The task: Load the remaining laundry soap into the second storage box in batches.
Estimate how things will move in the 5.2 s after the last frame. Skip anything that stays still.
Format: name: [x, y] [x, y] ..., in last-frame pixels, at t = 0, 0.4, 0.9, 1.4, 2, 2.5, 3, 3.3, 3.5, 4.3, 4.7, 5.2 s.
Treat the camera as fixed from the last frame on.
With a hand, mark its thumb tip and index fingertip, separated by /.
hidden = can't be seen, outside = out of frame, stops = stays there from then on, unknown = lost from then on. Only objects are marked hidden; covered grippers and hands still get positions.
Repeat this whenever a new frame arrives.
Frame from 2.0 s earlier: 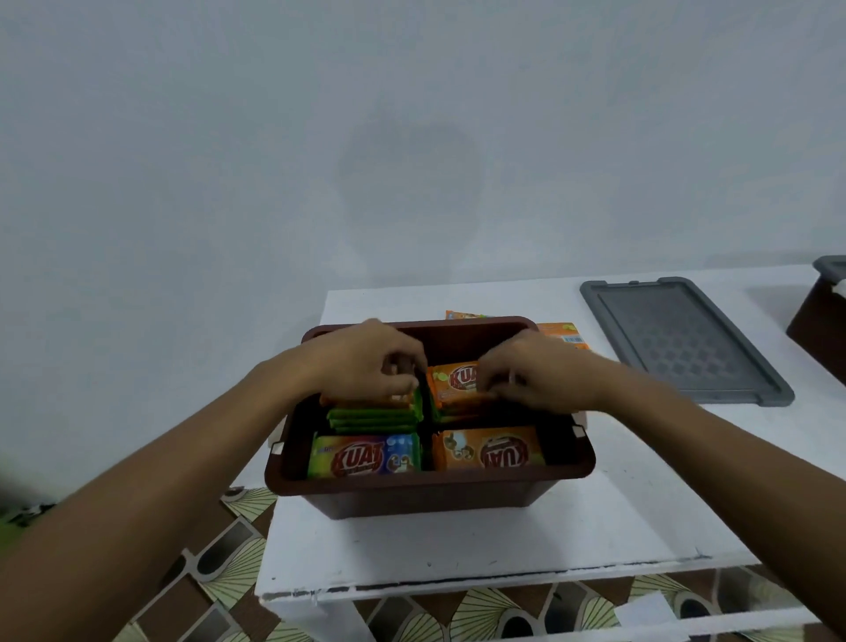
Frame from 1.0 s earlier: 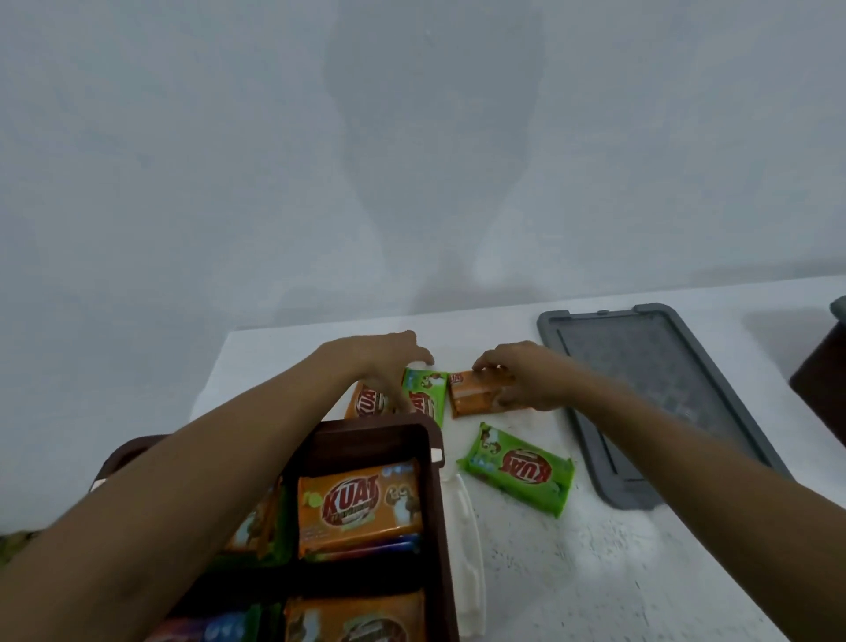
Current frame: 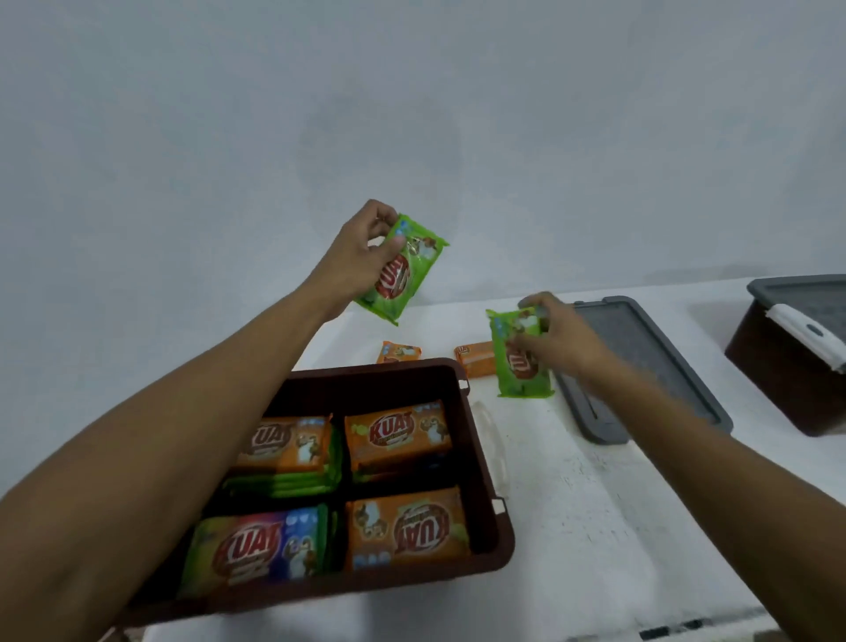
green soap packet: [400, 269] [306, 377] [265, 446] [279, 447] [284, 438] [289, 435] [288, 431] [289, 432] stops
green soap packet: [521, 352] [468, 335] [380, 420] [381, 434] [382, 430] [384, 428] [385, 426] [387, 426] [391, 425] [408, 422] stops
orange soap packet: [398, 353] [398, 353] [398, 353] [398, 353] [398, 353] [398, 353] [398, 353] [398, 353] [398, 353] [398, 353] [395, 363] [410, 292]
orange soap packet: [478, 359] [478, 359] [478, 359] [478, 359] [478, 359] [478, 359] [478, 359] [478, 359] [478, 359] [478, 359] [483, 351] [495, 312]
left hand: [403, 233]/[398, 227] [332, 340]/[317, 331] [301, 417]/[276, 415] [320, 467]/[305, 412] [293, 486]/[309, 409] [290, 488]/[311, 395] [291, 482]/[301, 396] [300, 477]/[300, 400] [303, 471]/[305, 399] [417, 334]/[395, 322] [424, 365]/[400, 340] [412, 320]/[408, 283]
right hand: [510, 340]/[515, 315] [476, 314]/[476, 280] [402, 401]/[400, 399] [385, 432]/[392, 416] [388, 458]/[381, 407] [398, 453]/[386, 397] [399, 453]/[389, 397] [410, 455]/[394, 399] [415, 454]/[397, 397] [498, 359]/[487, 343] [480, 367]/[470, 330] [500, 301]/[494, 296]

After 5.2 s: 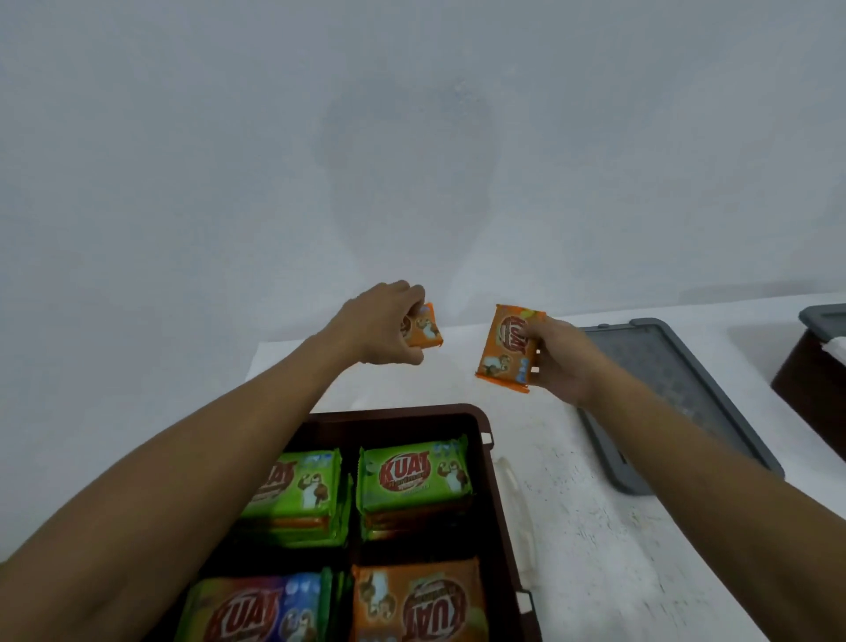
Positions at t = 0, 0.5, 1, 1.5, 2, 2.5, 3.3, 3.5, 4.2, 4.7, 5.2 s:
green soap packet: [291, 484] [291, 484] [291, 484] [291, 484] [291, 484] [291, 484] [420, 468] [420, 467] [422, 491] [416, 485] [418, 485]
green soap packet: [414, 475] [414, 475] [414, 475] [414, 475] [414, 475] [414, 475] [541, 479] [542, 478] [532, 475] [535, 470] [538, 466]
orange soap packet: [418, 327] [311, 452] [244, 631] [278, 640] [427, 620] [415, 608] stops
orange soap packet: [512, 347] [434, 438] [402, 605] [436, 581] [564, 575] [556, 592] [592, 600] stops
brown plastic storage box: [350, 536] [350, 536] [350, 536] [350, 536] [495, 542] [496, 558] stops
left hand: [421, 355]/[416, 315] [330, 484]/[343, 412] [298, 594]/[314, 560] [321, 597]/[334, 577] [455, 593]/[449, 575] [464, 561]/[477, 549] [467, 537]/[480, 516] [465, 537]/[476, 512] [426, 517]/[444, 517] [428, 519]/[437, 475] [429, 526]/[428, 469]
right hand: [517, 334]/[510, 326] [415, 425]/[407, 388] [366, 575]/[402, 582] [399, 552]/[445, 539] [540, 545]/[558, 532] [518, 580]/[496, 574] [542, 506]/[508, 481] [544, 501]/[504, 477] [519, 523]/[484, 507] [507, 534]/[483, 506] [497, 528]/[481, 506]

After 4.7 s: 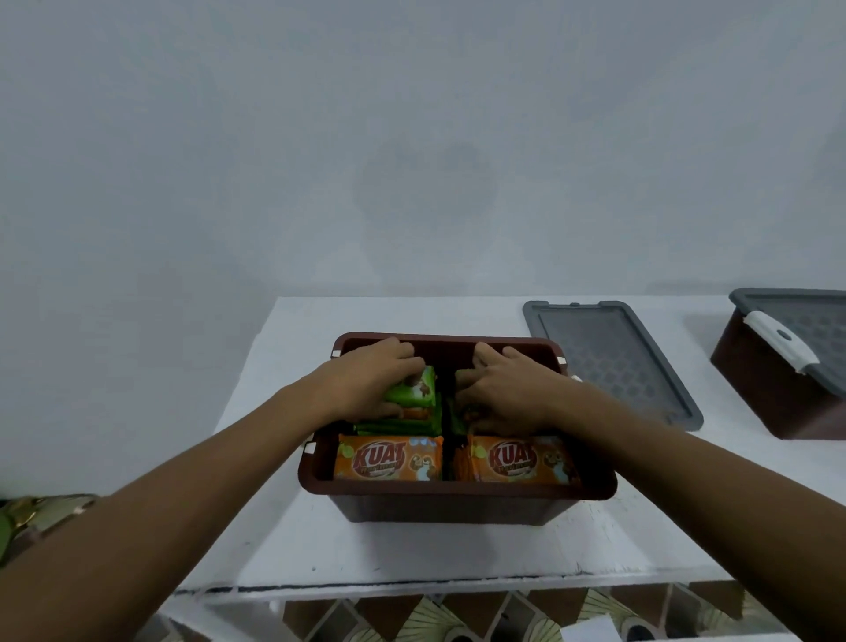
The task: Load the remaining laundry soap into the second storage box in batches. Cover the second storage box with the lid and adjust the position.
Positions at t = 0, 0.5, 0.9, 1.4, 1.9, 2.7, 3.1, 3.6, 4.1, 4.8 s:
green soap packet: [494, 387] [497, 386] [515, 389] [515, 389] [515, 389] hidden hidden hidden hidden hidden
gray plastic lid: [609, 363] [609, 363] [609, 363] [649, 414] [697, 466] [484, 372] [469, 389] [455, 408] [491, 389] [522, 370]
brown plastic storage box: [455, 430] [455, 430] [455, 430] [455, 430] [455, 430] [455, 430] [455, 430] [455, 430] [487, 426] [522, 409]
left hand: [406, 410]/[415, 378] [406, 415]/[409, 374] [459, 368]/[437, 360] [647, 371]/[630, 361] [697, 435]/[652, 378] [430, 327]/[387, 307] [386, 353]/[356, 347] [355, 373]/[322, 350] [395, 362]/[352, 336] [443, 361]/[411, 333]
right hand: [464, 421]/[449, 407] [458, 422]/[449, 412] [558, 351]/[542, 350] [695, 465]/[716, 482] [818, 539]/outside [605, 381]/[604, 376] [581, 381]/[584, 376] [563, 397]/[570, 391] [592, 385]/[611, 361] [605, 357]/[614, 347]

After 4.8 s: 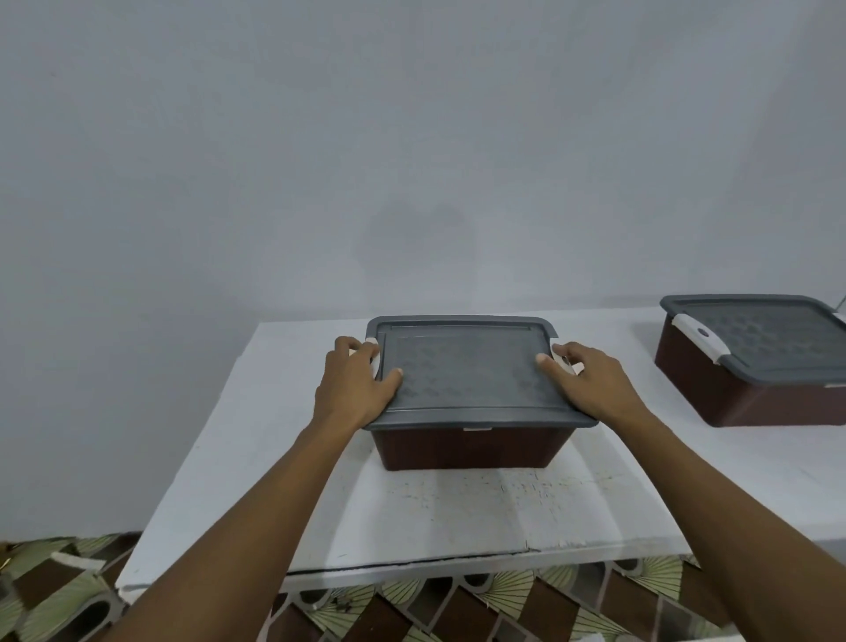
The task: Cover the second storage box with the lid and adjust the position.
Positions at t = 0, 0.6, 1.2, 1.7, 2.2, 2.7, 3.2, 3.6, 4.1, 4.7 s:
gray plastic lid: [469, 369] [471, 358] [462, 298] [460, 283] [463, 283] [470, 283] stops
brown plastic storage box: [469, 402] [472, 390] [462, 324] [460, 308] stops
brown storage box with gray lid: [756, 357] [756, 357] [756, 357] [756, 357] [756, 357] [771, 360] [716, 363] [659, 353] [627, 317] [601, 295]
left hand: [399, 365]/[374, 342] [420, 355]/[401, 344] [417, 301]/[409, 299] [417, 285]/[412, 291] [520, 294]/[517, 299] [731, 328]/[685, 317] [666, 341]/[629, 319] [621, 330]/[587, 321] [586, 292]/[561, 304] [569, 270]/[547, 286]
right hand: [537, 353]/[552, 348] [544, 359]/[541, 360] [528, 296]/[519, 301] [526, 278]/[520, 285] [633, 293]/[630, 291] [834, 339]/[837, 325] [791, 340]/[793, 327] [730, 333]/[732, 336] [690, 297]/[693, 305] [666, 276]/[661, 281]

